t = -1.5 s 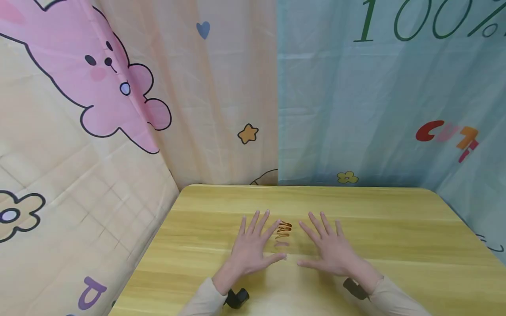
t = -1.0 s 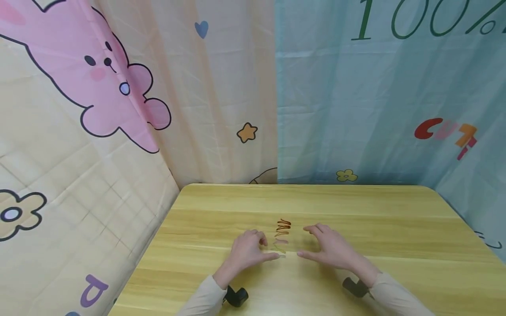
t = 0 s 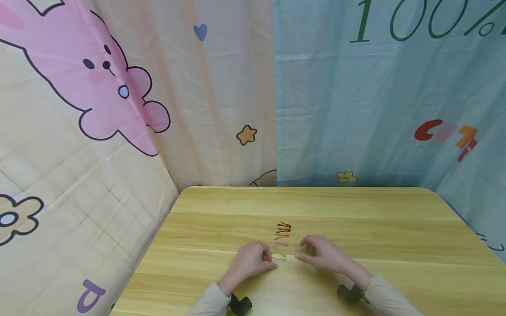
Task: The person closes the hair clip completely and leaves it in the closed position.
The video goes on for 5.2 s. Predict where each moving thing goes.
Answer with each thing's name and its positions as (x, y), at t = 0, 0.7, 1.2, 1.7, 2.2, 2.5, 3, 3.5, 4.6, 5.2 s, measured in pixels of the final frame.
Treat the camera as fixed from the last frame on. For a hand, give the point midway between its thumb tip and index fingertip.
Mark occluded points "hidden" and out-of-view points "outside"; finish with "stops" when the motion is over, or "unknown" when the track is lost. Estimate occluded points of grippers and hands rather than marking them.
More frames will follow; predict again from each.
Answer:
white snap hair clip: (279, 260) (281, 262) (286, 259) (287, 254) (286, 251) (286, 249) (288, 249) stops
left hand: (272, 267) (274, 266) (281, 262) (281, 258) (281, 253) (280, 252) (280, 250) stops

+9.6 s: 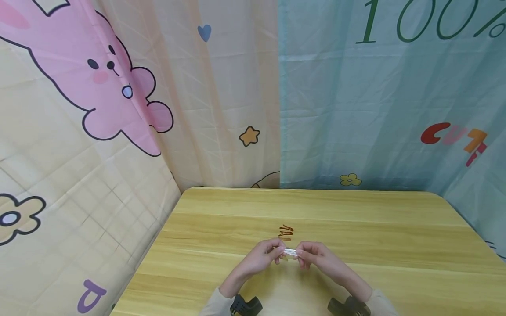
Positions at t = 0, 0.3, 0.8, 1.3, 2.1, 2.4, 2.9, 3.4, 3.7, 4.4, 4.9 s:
white snap hair clip: (290, 252) (290, 253) (290, 254) (293, 256) (296, 261) (299, 261) (305, 263) stops
right hand: (295, 257) (295, 258) (296, 257) (298, 257) (303, 262) (306, 262) (310, 264) stops

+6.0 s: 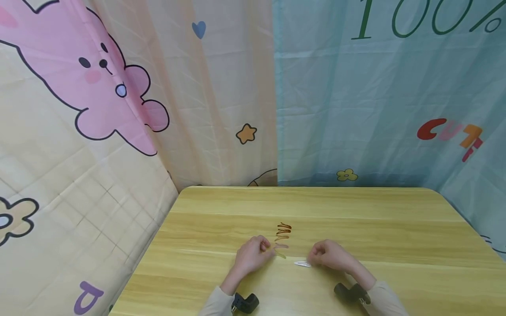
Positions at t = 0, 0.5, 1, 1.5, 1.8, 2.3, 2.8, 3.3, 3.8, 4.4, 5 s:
yellow snap hair clip: (279, 255) (279, 255) (279, 255) (279, 255) (279, 255) (280, 255) (280, 255) (282, 255) (286, 254) (290, 254) (290, 256)
left hand: (271, 252) (272, 254) (273, 255) (272, 256) (272, 256) (273, 258) (273, 258) (274, 257) (278, 255) (283, 258) (284, 259)
right hand: (309, 263) (308, 260) (308, 259) (309, 259) (309, 259) (309, 259) (308, 259) (308, 260) (306, 258) (297, 253) (294, 258)

